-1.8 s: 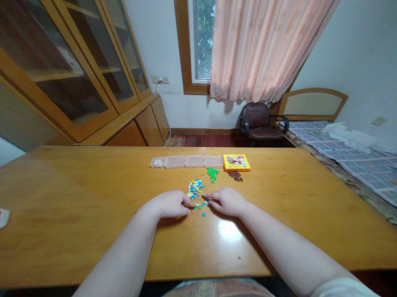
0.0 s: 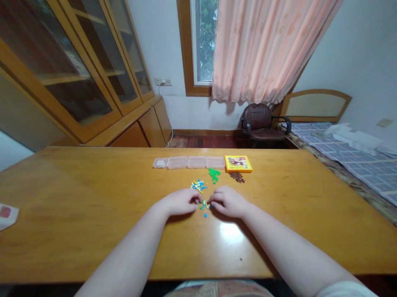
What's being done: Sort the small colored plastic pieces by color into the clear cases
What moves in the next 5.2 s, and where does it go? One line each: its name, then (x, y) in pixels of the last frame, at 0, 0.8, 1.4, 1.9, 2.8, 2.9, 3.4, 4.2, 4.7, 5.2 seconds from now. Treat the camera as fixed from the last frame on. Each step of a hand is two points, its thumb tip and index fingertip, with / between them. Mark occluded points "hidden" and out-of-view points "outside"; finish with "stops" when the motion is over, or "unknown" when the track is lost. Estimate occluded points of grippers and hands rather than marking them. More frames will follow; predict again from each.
left hand: (193, 207)/(199, 207) (202, 213)/(209, 212) (197, 196)/(206, 195) (198, 199)/(208, 199) (195, 197)/(204, 197) (195, 197)/(204, 197) (195, 197)/(206, 195) (195, 195)/(200, 199) (195, 195)/(199, 199) (197, 197)/(205, 198)
right hand: (212, 203)/(209, 204) (216, 204)/(211, 206) (218, 196)/(215, 199) (218, 200)/(211, 200) (216, 203)/(207, 202) (216, 201)/(208, 199) (217, 192)/(212, 188) (214, 198)/(213, 198) (215, 194)/(213, 193) (215, 203)/(210, 203)

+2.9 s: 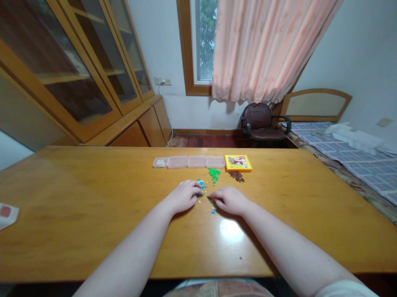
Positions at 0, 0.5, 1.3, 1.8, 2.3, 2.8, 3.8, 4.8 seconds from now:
left hand: (195, 196)/(204, 196) (195, 197)/(206, 194) (195, 194)/(200, 198) (195, 194)/(199, 199) (197, 196)/(205, 197) (197, 196)/(207, 195) (196, 195)/(206, 193) (193, 185)/(201, 178)
right hand: (216, 200)/(208, 199) (217, 191)/(212, 187) (214, 197)/(213, 197) (215, 194)/(213, 192) (215, 203)/(210, 203) (216, 195)/(212, 192) (219, 189)/(216, 187) (214, 187)/(211, 180)

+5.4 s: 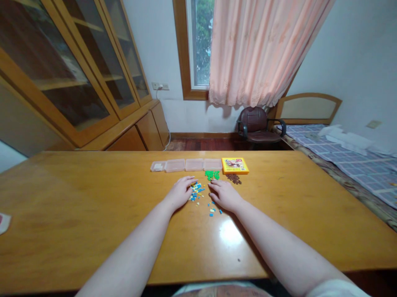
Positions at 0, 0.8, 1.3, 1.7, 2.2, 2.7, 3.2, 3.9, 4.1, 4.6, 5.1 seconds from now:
pile of blue and yellow plastic pieces: (197, 191) (197, 191) (197, 191) (197, 191) (197, 191) (194, 193) (190, 193) (184, 192) (185, 193) (192, 195) (192, 195)
left hand: (191, 188)/(198, 181) (190, 185)/(195, 178) (190, 186)/(194, 178) (190, 186)/(195, 179) (190, 186)/(194, 179) (191, 187)/(195, 179) (203, 191)/(203, 178) (182, 174)/(185, 172) (184, 175)/(187, 173) (184, 182)/(183, 170) (192, 179)/(193, 168)
right hand: (211, 194)/(208, 185) (205, 179)/(208, 167) (206, 180)/(209, 168) (199, 192)/(198, 178) (197, 192)/(201, 177) (195, 212)/(200, 187) (191, 209)/(199, 184) (180, 199)/(179, 189) (181, 198)/(178, 189) (196, 182)/(192, 181) (194, 180)/(194, 187)

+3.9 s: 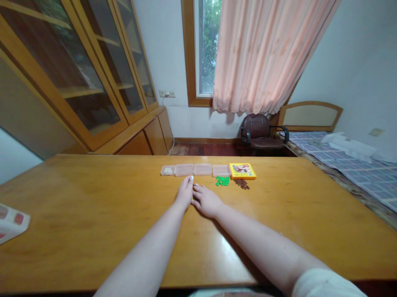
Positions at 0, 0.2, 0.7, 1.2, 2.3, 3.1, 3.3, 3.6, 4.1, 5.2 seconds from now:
pile of blue and yellow plastic pieces: (194, 196) (195, 196) (203, 197) stops
left hand: (191, 178)/(194, 176) (193, 179)/(195, 177) (193, 185)/(193, 174) (201, 182)/(201, 172) (191, 188)/(196, 185) (192, 189)/(198, 189) (193, 190)/(199, 190) (193, 193)/(201, 192) stops
right hand: (191, 202)/(189, 192) (192, 201)/(188, 192) (205, 185)/(202, 185) (204, 184)/(203, 191) (212, 192)/(205, 193) (210, 192)/(203, 192) (210, 193)/(203, 192) (210, 194)/(203, 193) (211, 189)/(206, 188) (211, 190)/(206, 191)

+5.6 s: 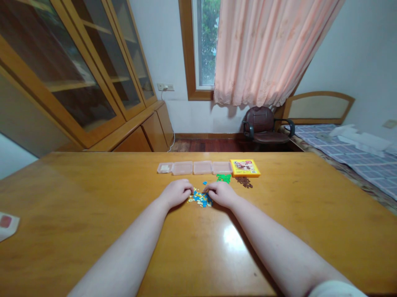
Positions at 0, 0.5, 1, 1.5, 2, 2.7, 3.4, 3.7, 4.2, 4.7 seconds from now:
left hand: (188, 190)/(193, 195) (191, 193)/(201, 188) (193, 192)/(201, 187) (191, 192)/(199, 189) (191, 194)/(197, 196) (191, 195)/(197, 198) (190, 194)/(198, 195) (190, 194)/(197, 196) (188, 189)/(196, 188) (189, 192)/(195, 196)

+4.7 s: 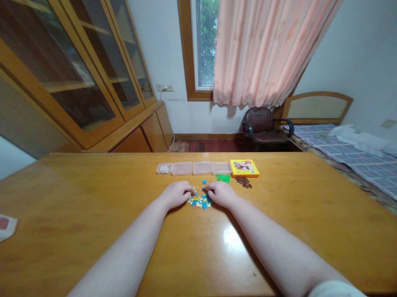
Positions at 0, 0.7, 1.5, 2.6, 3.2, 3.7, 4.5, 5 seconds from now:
left hand: (189, 193)/(195, 196) (189, 192)/(199, 187) (196, 193)/(203, 189) (189, 191)/(195, 197) (190, 189)/(200, 189) (188, 189)/(197, 191) (192, 194)/(202, 197) (192, 194)/(203, 193)
right hand: (210, 191)/(202, 191) (210, 190)/(203, 187) (206, 190)/(202, 189) (209, 190)/(210, 198) (205, 193)/(202, 194) (209, 188)/(208, 192) (208, 186)/(210, 193) (208, 185)/(211, 195)

